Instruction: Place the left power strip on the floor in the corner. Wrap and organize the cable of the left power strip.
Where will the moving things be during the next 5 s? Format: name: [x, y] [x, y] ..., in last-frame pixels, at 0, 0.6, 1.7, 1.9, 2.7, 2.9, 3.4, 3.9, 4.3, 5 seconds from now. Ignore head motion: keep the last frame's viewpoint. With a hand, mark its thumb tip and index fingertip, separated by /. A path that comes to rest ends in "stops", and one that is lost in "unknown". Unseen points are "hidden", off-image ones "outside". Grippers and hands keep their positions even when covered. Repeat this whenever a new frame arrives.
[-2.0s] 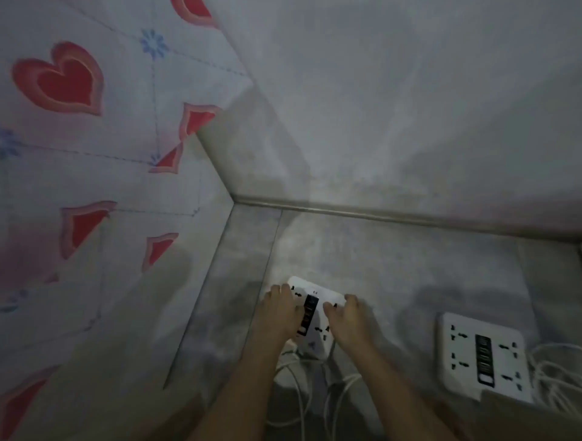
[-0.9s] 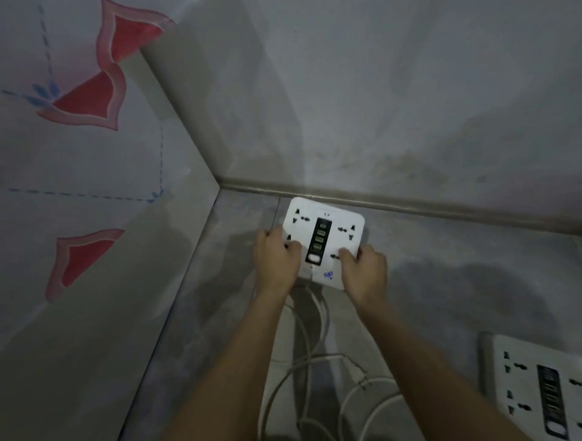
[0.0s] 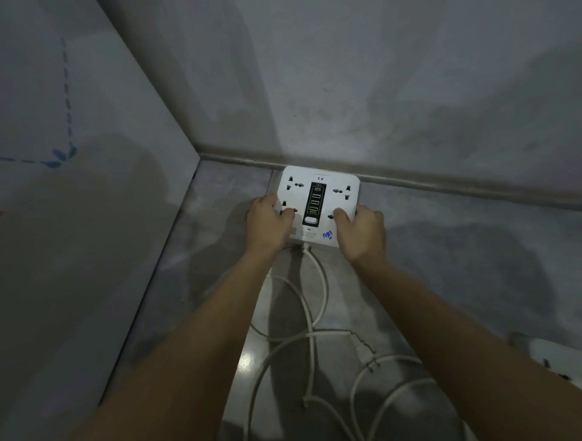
white power cable with plug: [316, 355] [316, 355] [313, 345] [304, 335] [307, 401] outside hidden hidden hidden hidden
left hand: [286, 212]/[287, 209] [292, 212]/[292, 200] [283, 349]/[287, 326] [283, 336]/[285, 330] [284, 347]/[284, 338] [356, 359]/[354, 347] unknown
right hand: [342, 208]/[347, 214] [336, 204]/[342, 204] [311, 370]/[320, 326] [299, 383]/[298, 345] [306, 301]/[296, 258] [353, 190]/[316, 150] unknown

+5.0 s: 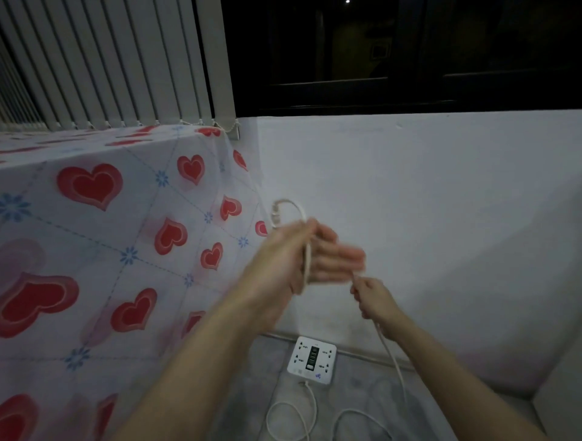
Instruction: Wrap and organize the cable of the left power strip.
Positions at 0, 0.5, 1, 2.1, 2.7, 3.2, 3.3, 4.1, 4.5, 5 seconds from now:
white power cable with plug: [307, 268] [320, 261] [326, 281] [292, 198] [306, 193] [305, 281] [303, 281] [262, 141] [265, 133] [308, 303]
left hand: [312, 220]/[334, 239] [327, 276]/[344, 282] [326, 267]/[346, 268] [257, 137]/[268, 135] [302, 109]/[318, 120] [323, 281]/[343, 283] [316, 274]/[334, 274] [248, 98]/[259, 100] [263, 89]/[280, 97] [302, 262]/[312, 270]
right hand: [354, 275]/[348, 293] [347, 248]/[346, 270] [346, 264]/[345, 286] [342, 301]/[347, 325] [380, 297]/[379, 319] [328, 271]/[323, 295] [326, 276]/[318, 301] [352, 295]/[358, 319] [368, 303]/[369, 325] [357, 268]/[354, 292]

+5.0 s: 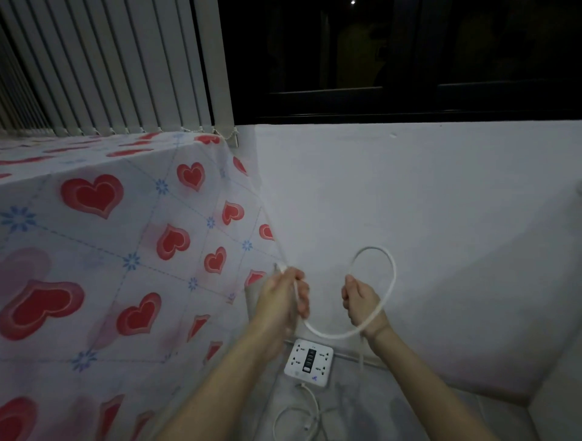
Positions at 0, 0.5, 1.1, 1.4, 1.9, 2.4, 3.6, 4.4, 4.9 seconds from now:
white power cable with plug: [300, 309] [204, 189] [234, 193] [276, 188] [282, 223] [278, 307] [259, 240] [252, 210] [303, 295]
left hand: [293, 269]/[303, 278] [213, 185]/[221, 187] [246, 183]/[252, 184] [272, 162]/[279, 165] [285, 190]/[294, 203] [302, 298]/[314, 302] [263, 222]/[272, 223] [260, 195]/[270, 201] [336, 318]/[335, 328]
right hand: [349, 275]/[345, 299] [344, 296]/[337, 304] [300, 316]/[302, 283] [318, 294]/[307, 321] [347, 307]/[349, 336] [332, 262]/[331, 286] [322, 311]/[323, 332] [334, 308]/[331, 327] [350, 271]/[345, 287]

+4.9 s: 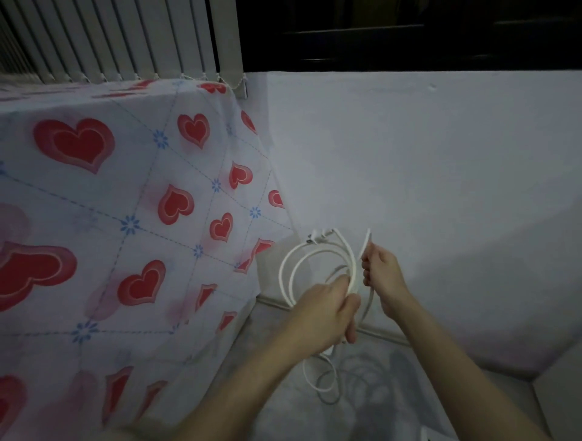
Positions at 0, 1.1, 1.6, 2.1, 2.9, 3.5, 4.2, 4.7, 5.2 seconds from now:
white power cable with plug: [318, 268] [269, 234] [322, 257] [288, 291] [275, 271] [351, 277] [363, 350] [356, 349] [343, 340]
left hand: [357, 295]/[357, 307] [263, 208]/[272, 213] [365, 281]/[367, 284] [320, 284]/[331, 289] [306, 241]/[308, 252] [371, 308]/[369, 291] [363, 378]/[364, 380] [351, 372]/[355, 359] [349, 359]/[347, 340]
right hand: [370, 244]/[365, 261] [348, 292]/[360, 317] [351, 281]/[349, 288] [335, 273]/[340, 283] [326, 291]/[313, 288] [362, 275]/[358, 287] [374, 351]/[372, 361] [368, 351]/[379, 356] [352, 341]/[370, 328]

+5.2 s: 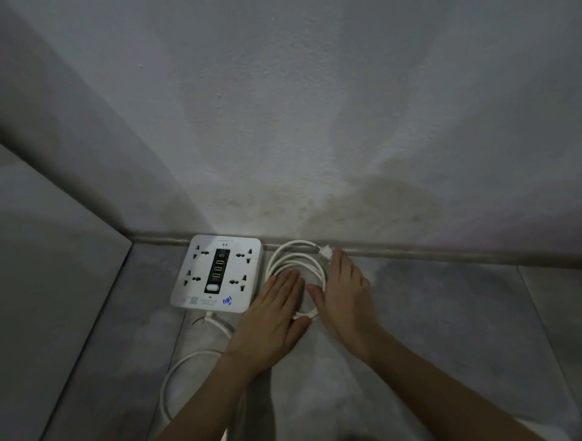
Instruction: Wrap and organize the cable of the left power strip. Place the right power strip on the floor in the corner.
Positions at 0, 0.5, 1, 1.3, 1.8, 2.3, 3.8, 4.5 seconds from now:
white power cable with plug: [296, 275] [296, 274] [301, 278] [308, 285] stops
plain white power strip: outside outside outside outside outside outside [460, 296] [470, 298]
left hand: [309, 313]/[301, 277] [321, 309]/[302, 270] [335, 317]/[319, 288] [345, 357]/[340, 333] [450, 434]/[429, 424] outside [436, 308]/[422, 301] [529, 394]/[530, 374]
right hand: [310, 278]/[340, 246] [319, 283]/[346, 256] [343, 297]/[360, 266] [379, 329]/[385, 297] outside outside [493, 298]/[480, 297] [568, 387]/[555, 368]

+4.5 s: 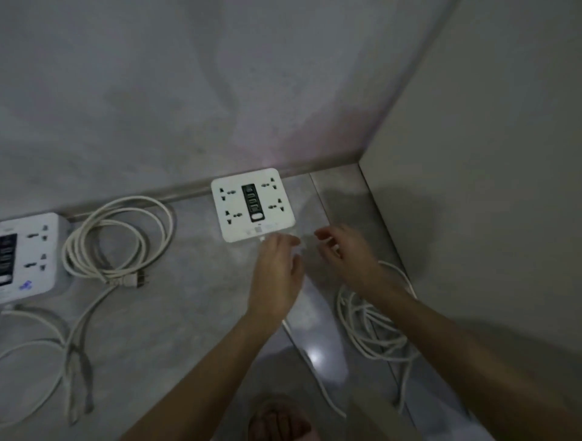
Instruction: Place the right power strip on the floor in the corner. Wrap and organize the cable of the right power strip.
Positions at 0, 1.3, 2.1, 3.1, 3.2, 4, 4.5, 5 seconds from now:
white power cable with plug: [375, 323] [363, 296] [351, 295] hidden hidden hidden hidden hidden
left hand: [295, 258]/[296, 245] [332, 308]/[329, 295] [314, 225]/[324, 237] unknown
right hand: [322, 245]/[318, 236] [376, 283]/[372, 290] [343, 278]/[358, 240] unknown

